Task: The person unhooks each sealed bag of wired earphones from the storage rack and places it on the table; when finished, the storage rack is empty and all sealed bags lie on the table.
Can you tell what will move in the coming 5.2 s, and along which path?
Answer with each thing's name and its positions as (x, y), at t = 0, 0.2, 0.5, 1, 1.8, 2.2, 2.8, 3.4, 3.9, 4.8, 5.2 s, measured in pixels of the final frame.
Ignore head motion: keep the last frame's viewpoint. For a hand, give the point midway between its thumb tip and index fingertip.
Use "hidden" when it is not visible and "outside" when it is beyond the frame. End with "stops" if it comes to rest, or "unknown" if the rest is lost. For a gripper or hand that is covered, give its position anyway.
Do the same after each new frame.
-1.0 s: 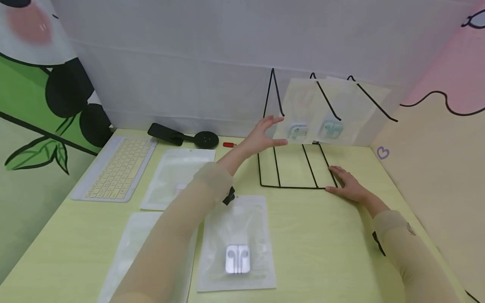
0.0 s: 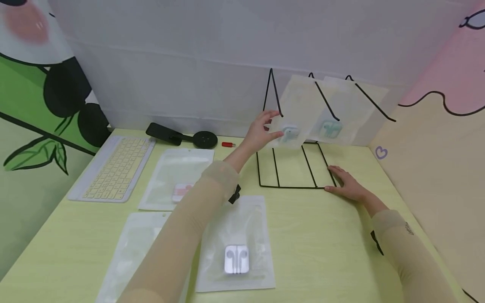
sealed bag with grey-blue earphones: (297, 112) (297, 113) (297, 116) (295, 119) (293, 123) (292, 123) (291, 125) (291, 130) (290, 132) (292, 137) (296, 140)
left hand: (275, 123) (275, 123) (276, 126) (276, 127) (269, 126) (269, 129) (267, 131) (266, 132) (265, 132) (267, 138) (268, 140)

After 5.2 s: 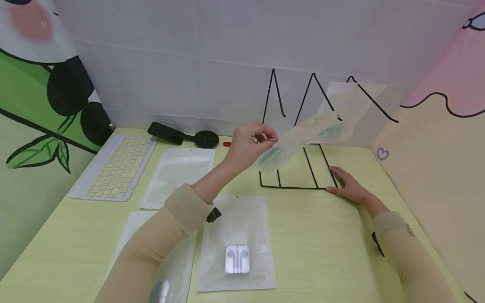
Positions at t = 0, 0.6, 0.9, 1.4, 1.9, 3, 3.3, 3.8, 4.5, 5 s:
sealed bag with grey-blue earphones: (298, 140) (299, 143) (299, 146) (292, 152) (277, 151) (260, 187) (274, 200) (291, 214) (287, 233) (297, 233)
left hand: (270, 140) (271, 143) (270, 146) (265, 152) (252, 152) (241, 180) (253, 194) (268, 204) (261, 218) (273, 226)

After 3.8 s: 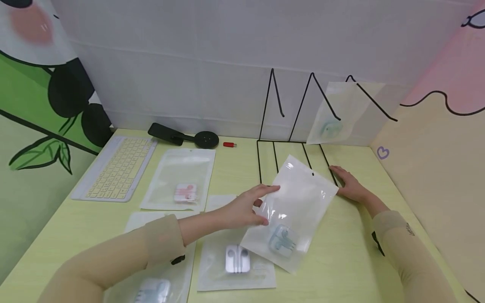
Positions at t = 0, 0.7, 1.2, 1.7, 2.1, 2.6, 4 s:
sealed bag with grey-blue earphones: (291, 214) (287, 233) (297, 233) (307, 240) (307, 232) stops
left hand: (268, 204) (261, 217) (272, 226) (274, 234) (274, 234) (271, 232) (257, 171)

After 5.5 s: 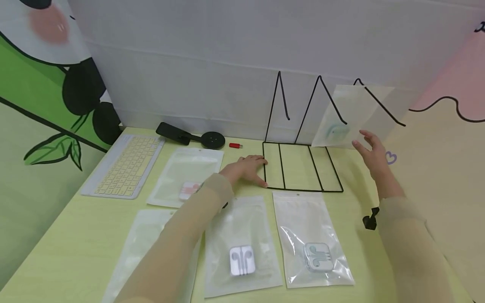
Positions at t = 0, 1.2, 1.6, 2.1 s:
right hand: (350, 136) (365, 100) (364, 96) (362, 93)

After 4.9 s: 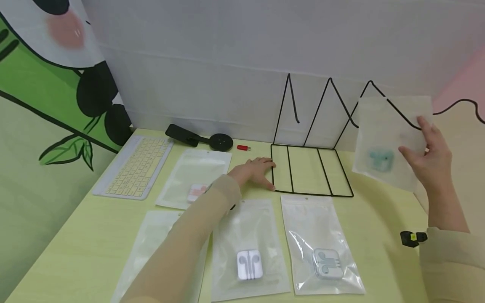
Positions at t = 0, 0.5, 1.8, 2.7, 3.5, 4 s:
sealed bag with teal earphones: (393, 141) (401, 152) (430, 181) (409, 226) (386, 241) (382, 245)
right hand: (400, 134) (412, 140) (446, 163) (415, 203) (390, 226) (385, 230)

